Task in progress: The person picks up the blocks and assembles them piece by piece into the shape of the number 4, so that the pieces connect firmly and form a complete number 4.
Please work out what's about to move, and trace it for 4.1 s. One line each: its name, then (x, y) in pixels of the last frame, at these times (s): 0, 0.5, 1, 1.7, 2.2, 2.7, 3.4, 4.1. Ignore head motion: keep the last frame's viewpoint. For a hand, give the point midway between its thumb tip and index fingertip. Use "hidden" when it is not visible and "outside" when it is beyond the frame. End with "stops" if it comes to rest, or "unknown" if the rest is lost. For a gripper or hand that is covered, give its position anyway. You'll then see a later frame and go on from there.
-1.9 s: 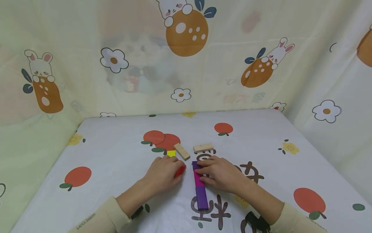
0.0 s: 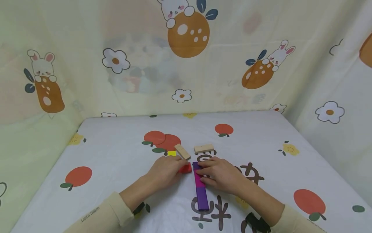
left hand: (191, 167) (192, 165) (193, 165) (194, 165) (203, 172) (207, 179) stops

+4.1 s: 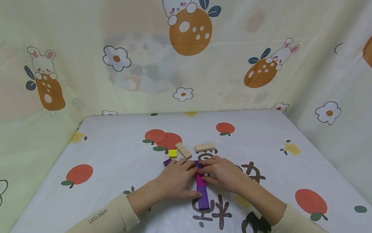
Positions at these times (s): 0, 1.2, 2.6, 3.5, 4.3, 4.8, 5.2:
plain wooden rectangular block: (205, 147) (205, 147) (200, 148) (200, 148) (199, 147) (198, 148) (195, 149)
right hand: (206, 174) (208, 158) (208, 150) (208, 148) (208, 146) (207, 147) (202, 148)

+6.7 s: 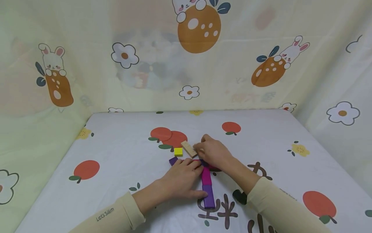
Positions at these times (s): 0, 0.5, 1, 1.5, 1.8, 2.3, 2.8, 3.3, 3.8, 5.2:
right hand: (201, 149) (202, 149) (203, 150) (203, 150) (203, 151) (204, 152) (206, 157) (208, 162) (207, 169) (207, 170)

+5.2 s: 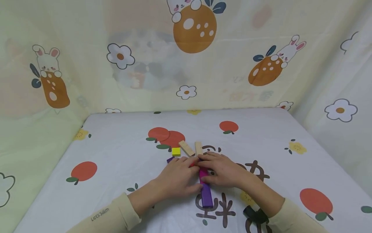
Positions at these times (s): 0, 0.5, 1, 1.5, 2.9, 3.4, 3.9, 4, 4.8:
small dark purple block: (170, 160) hidden hidden hidden (176, 163) stops
left hand: (206, 175) (202, 167) (197, 163) (190, 159) (183, 162) stops

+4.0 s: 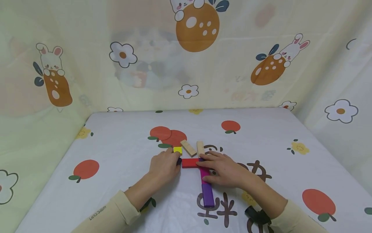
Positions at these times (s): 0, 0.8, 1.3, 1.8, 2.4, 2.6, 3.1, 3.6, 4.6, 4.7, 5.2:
left hand: (186, 161) (186, 161) (186, 161) (193, 170) (191, 175) stops

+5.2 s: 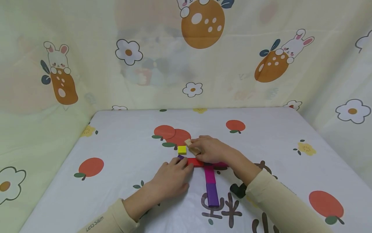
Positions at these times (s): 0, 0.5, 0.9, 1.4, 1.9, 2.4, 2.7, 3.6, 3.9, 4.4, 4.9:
right hand: (198, 150) (200, 148) (198, 147) (197, 146) (196, 145) (194, 144) (193, 144) (189, 146) (189, 146) (191, 145) (193, 142)

